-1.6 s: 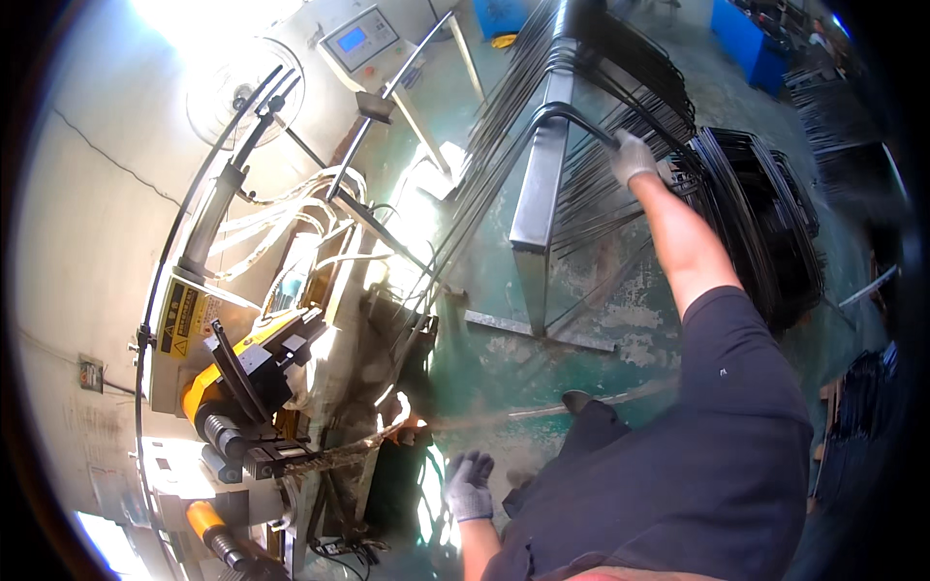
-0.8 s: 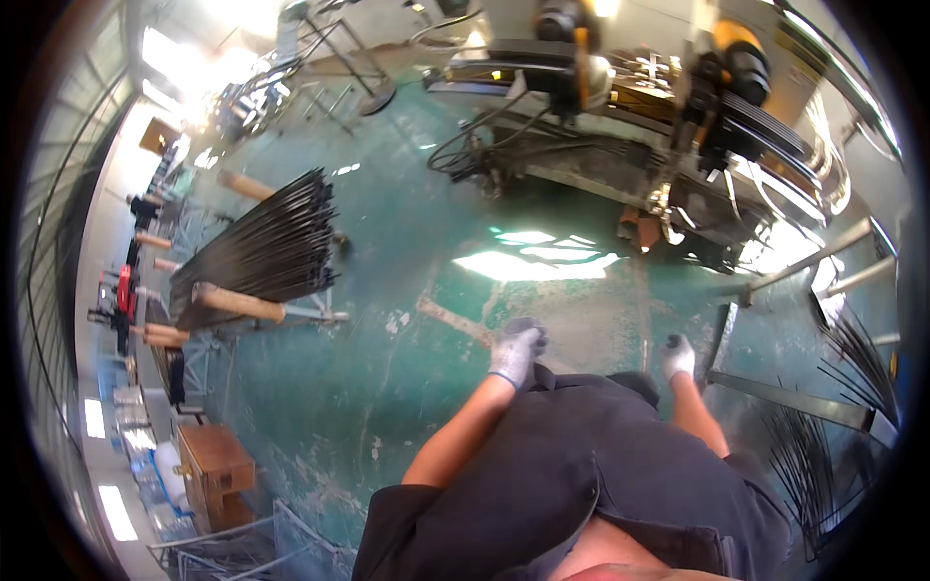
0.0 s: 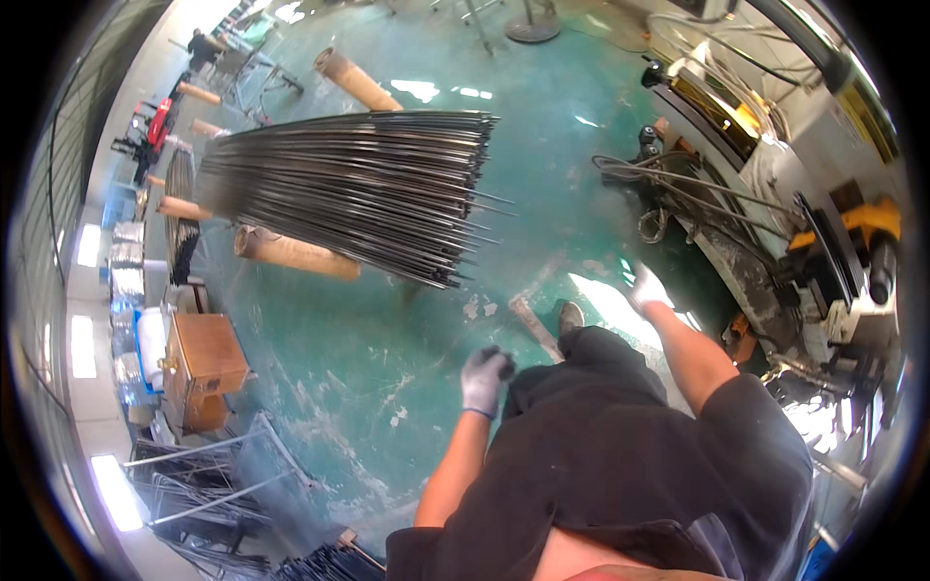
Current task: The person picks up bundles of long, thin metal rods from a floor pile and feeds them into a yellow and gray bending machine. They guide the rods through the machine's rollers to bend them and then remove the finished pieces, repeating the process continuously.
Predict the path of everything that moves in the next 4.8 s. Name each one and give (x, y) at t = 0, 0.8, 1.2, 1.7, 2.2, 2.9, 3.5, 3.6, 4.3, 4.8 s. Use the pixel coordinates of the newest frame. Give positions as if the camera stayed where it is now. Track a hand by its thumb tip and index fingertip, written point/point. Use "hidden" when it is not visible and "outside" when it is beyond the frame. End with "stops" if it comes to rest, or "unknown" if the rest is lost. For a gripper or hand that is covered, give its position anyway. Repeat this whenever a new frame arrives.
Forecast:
bundle of black metal rods: hidden hidden hidden (335, 177) (355, 160) (432, 233) (687, 281) (718, 277) (834, 289) (854, 321)
left hand: (499, 358)/(495, 349) (393, 305)/(392, 303) (418, 272)/(417, 268) (400, 281)/(400, 278) (408, 249)/(409, 246) (418, 212)/(418, 210) (595, 155)/(599, 147) (631, 145)/(639, 134) (731, 111)/(740, 123) (701, 69)/(710, 79)
right hand: (614, 284)/(631, 269) (443, 199)/(455, 166) (457, 200)/(460, 198) (449, 195)/(460, 187) (457, 196)/(476, 196) (623, 327)/(626, 325) (756, 376)/(760, 361) (770, 370)/(774, 362) (859, 334)/(853, 333) (862, 346)/(855, 343)

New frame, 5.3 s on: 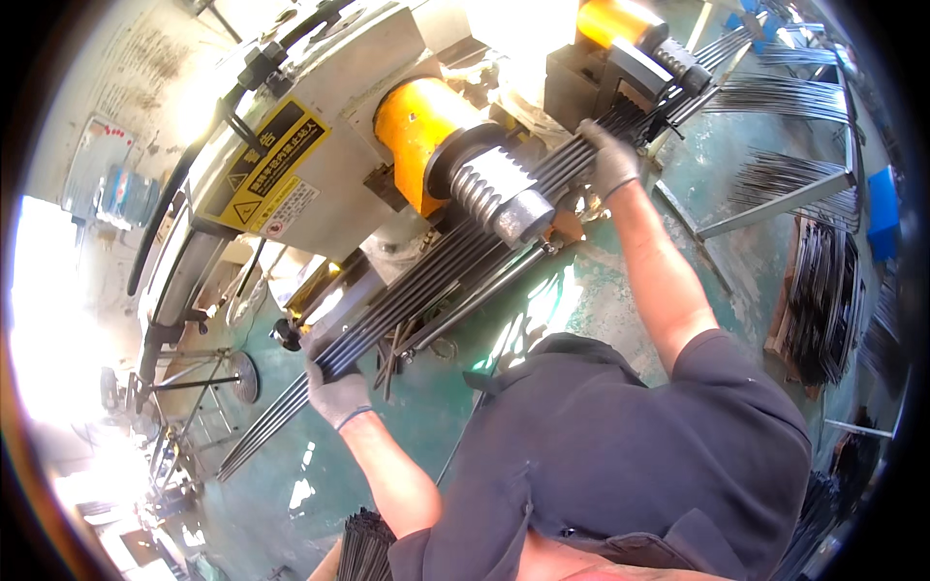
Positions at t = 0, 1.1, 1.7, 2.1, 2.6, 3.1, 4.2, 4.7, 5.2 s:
bundle of black metal rods: (557, 170) (503, 213) (503, 215) (535, 203) (567, 189) (567, 189) (567, 189) (558, 144) (521, 167)
left hand: (305, 362)/(315, 343) (253, 456)/(253, 439) (232, 459)/(236, 444) (219, 468)/(225, 454) (296, 466)/(308, 455) (407, 389)/(398, 380) (328, 397)/(338, 378) (269, 395)/(286, 375) (156, 352)/(159, 344)
right hand: (586, 127)/(584, 132) (656, 193)/(640, 207) (576, 306)/(583, 315) (533, 285)/(537, 274) (511, 387)/(503, 373) (589, 279)/(588, 275) (613, 282)/(609, 274) (611, 141)/(589, 143) (599, 97)/(583, 97)

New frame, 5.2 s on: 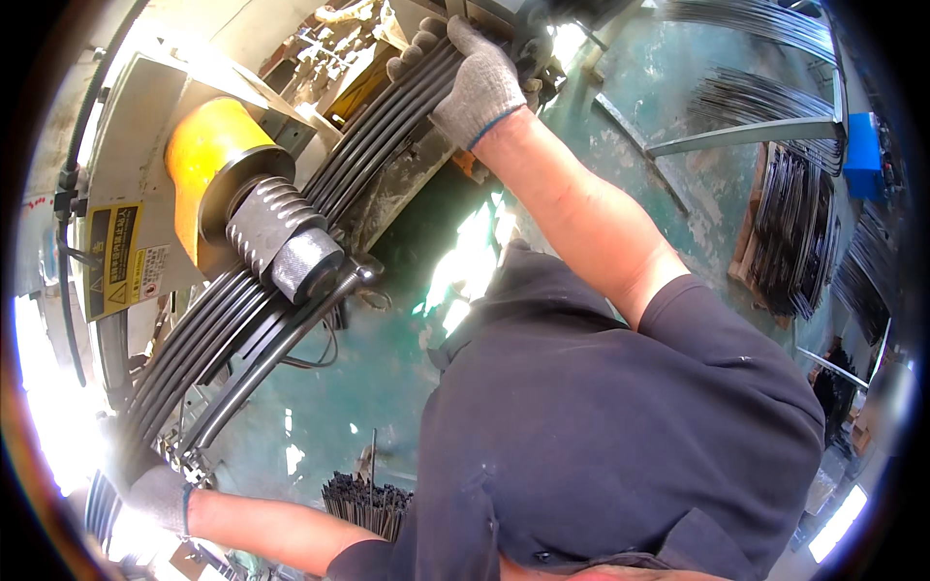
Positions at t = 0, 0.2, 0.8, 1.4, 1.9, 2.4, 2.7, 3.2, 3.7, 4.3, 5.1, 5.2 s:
bundle of black metal rods: (395, 119) (389, 125) (376, 133) (380, 128) (378, 132) (375, 134) (392, 140) (396, 145) (403, 136) (500, 148) (786, 104) (772, 100)
left hand: (115, 433)/(115, 420) (75, 431)/(69, 406) unknown
right hand: (461, 23)/(434, 30) (454, 26)/(434, 28) (436, 33)/(425, 36) (440, 29)/(429, 35) (442, 30)/(430, 36) (436, 36)/(427, 37) (440, 50)/(436, 59) (439, 61)/(436, 63) (429, 73)/(427, 69) (564, 117)/(560, 113) (827, 124)/(824, 126) (818, 117)/(818, 120)

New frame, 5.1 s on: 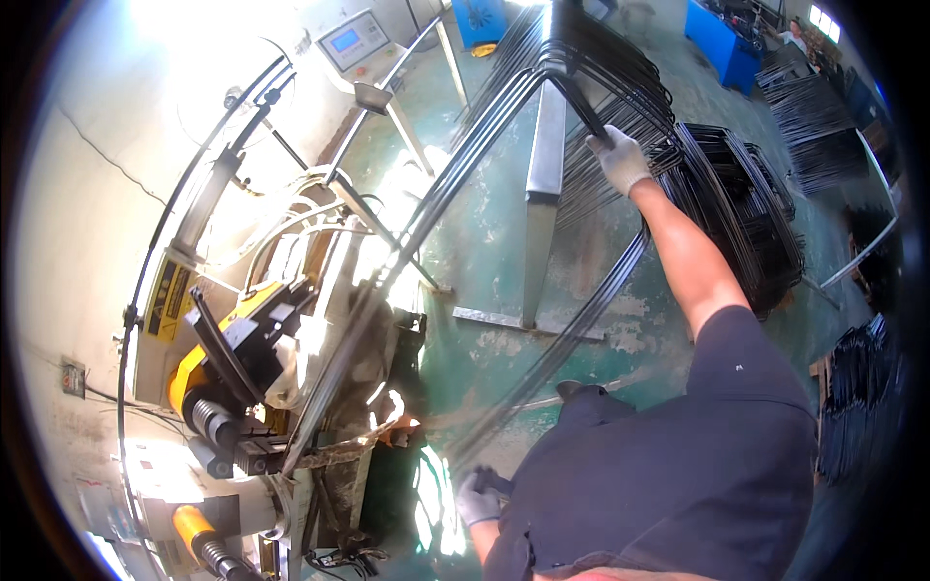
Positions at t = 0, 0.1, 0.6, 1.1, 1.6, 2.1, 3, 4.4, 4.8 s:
bundle of black metal rods: (597, 131) (588, 112) hidden hidden hidden hidden hidden hidden hidden
left hand: (474, 477)/(472, 470) (465, 463)/(460, 455) (505, 483)/(501, 481) outside outside outside outside outside outside
right hand: (589, 140)/(594, 141) (588, 136)/(595, 135) (587, 195)/(598, 175) (476, 467)/(465, 456) (386, 576)/(383, 562) outside outside outside outside

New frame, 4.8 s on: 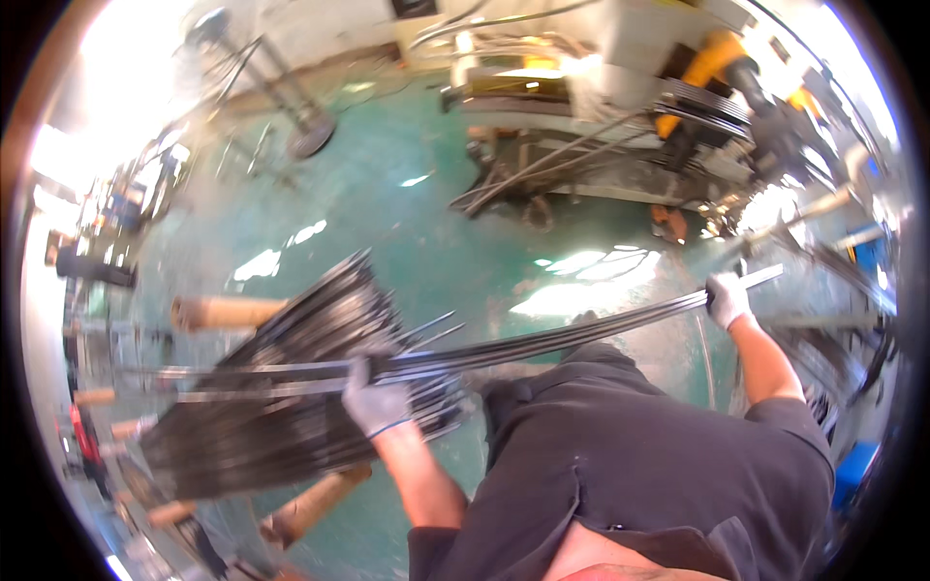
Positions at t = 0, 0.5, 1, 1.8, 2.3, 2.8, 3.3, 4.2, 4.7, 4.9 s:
bundle of black metal rods: (487, 353) (652, 214) (698, 137) (733, 128) (746, 133) (745, 134) (703, 132) (702, 133) (705, 166) (699, 193)
left hand: (361, 356)/(363, 351) (539, 168)/(542, 167) (496, 91)/(510, 90) (538, 77)/(552, 82) (525, 69)/(536, 70) (564, 75)/(573, 76) (516, 83)/(533, 80) (312, 117)/(316, 115) (295, 117)/(310, 114) (342, 140)/(353, 141)
right hand: (707, 292)/(711, 293) (724, 220)/(724, 217) (757, 158)/(754, 157) (753, 133)/(746, 134) (769, 138)/(762, 138) (743, 131)/(738, 136) (761, 151)/(753, 148) (738, 295)/(726, 301) (719, 244)/(711, 253) (721, 248)/(715, 257)

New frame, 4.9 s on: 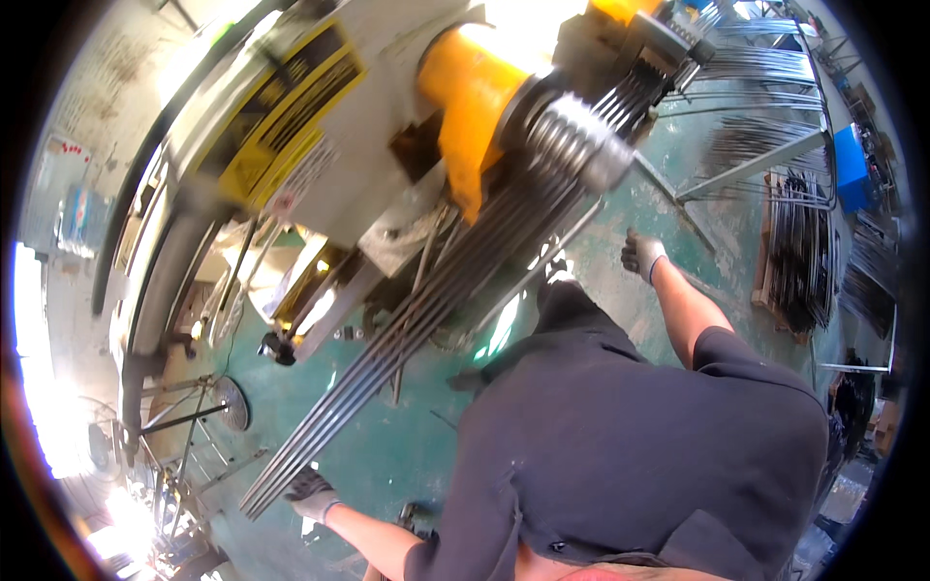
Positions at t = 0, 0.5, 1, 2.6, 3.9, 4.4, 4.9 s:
bundle of black metal rods: (545, 186) (545, 186) (545, 186) (548, 127) (540, 133) (541, 134) (530, 134)
left hand: (284, 491)/(285, 472) (441, 336)/(440, 326) (448, 305)/(435, 300) unknown
right hand: (627, 227)/(628, 242) (590, 194)/(592, 204) (628, 176)/(620, 181) (590, 67)/(586, 71) (590, 68)/(584, 70) (588, 69)/(583, 71) (588, 77)/(581, 81)

